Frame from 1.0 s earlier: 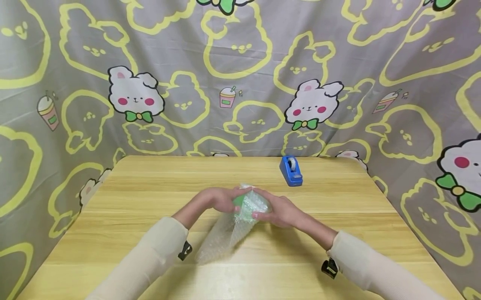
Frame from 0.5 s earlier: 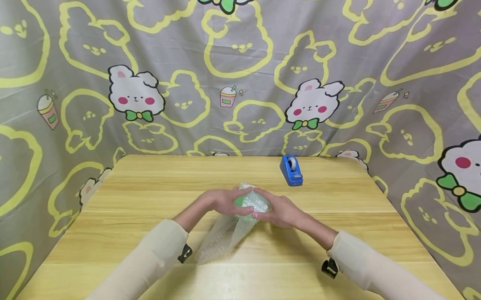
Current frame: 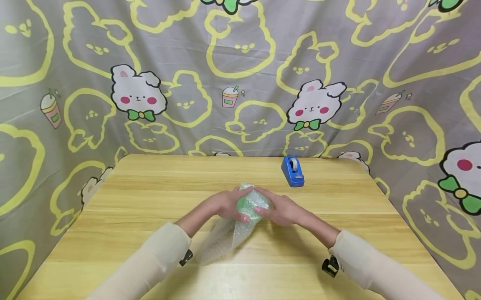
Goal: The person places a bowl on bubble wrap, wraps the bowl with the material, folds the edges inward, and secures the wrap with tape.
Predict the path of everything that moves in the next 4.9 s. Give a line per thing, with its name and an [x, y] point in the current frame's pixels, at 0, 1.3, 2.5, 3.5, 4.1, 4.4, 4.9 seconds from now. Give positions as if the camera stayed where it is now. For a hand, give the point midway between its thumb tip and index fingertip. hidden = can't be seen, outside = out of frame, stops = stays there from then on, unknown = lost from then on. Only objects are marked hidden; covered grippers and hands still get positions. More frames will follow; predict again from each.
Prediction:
clear bubble wrap sheet: [234, 227] [237, 223] [240, 220] [232, 221] [235, 217] [239, 215] [247, 209]
left hand: [252, 204] [251, 204] [249, 201] [219, 220] [224, 204] [220, 210] [233, 208]

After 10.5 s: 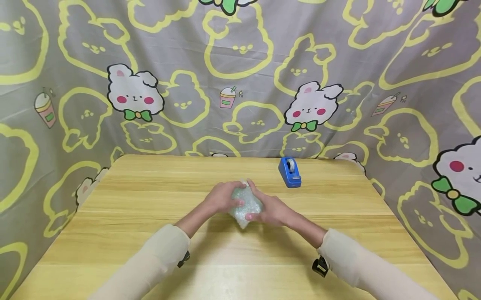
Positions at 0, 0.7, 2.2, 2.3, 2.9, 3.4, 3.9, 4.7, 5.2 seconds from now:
right hand: [248, 198] [246, 201] [246, 206] [246, 206] [246, 204] [246, 204] [246, 204] [248, 200] [262, 184]

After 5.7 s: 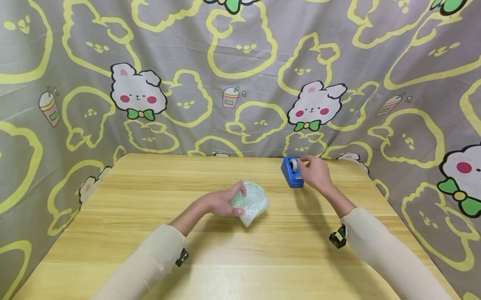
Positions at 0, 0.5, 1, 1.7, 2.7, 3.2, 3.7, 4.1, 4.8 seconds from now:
strip of clear tape: hidden hidden hidden hidden [299, 170] [300, 174] [301, 176] [302, 181] [301, 182]
right hand: [301, 162] [302, 172] [299, 178] [298, 177] [305, 175] [308, 179] [307, 179] [305, 186] [307, 190]

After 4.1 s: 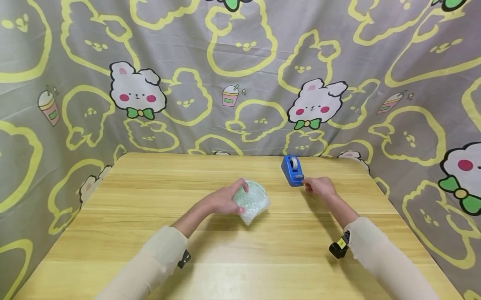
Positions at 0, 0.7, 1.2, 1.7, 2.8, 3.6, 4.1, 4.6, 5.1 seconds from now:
strip of clear tape: [302, 179] [301, 181] [301, 181] [287, 178] [246, 186] [247, 188] [249, 190] [250, 189] [256, 184]
right hand: [305, 185] [307, 189] [304, 187] [290, 181] [250, 185] [251, 189] [255, 190] [257, 190] [267, 184]

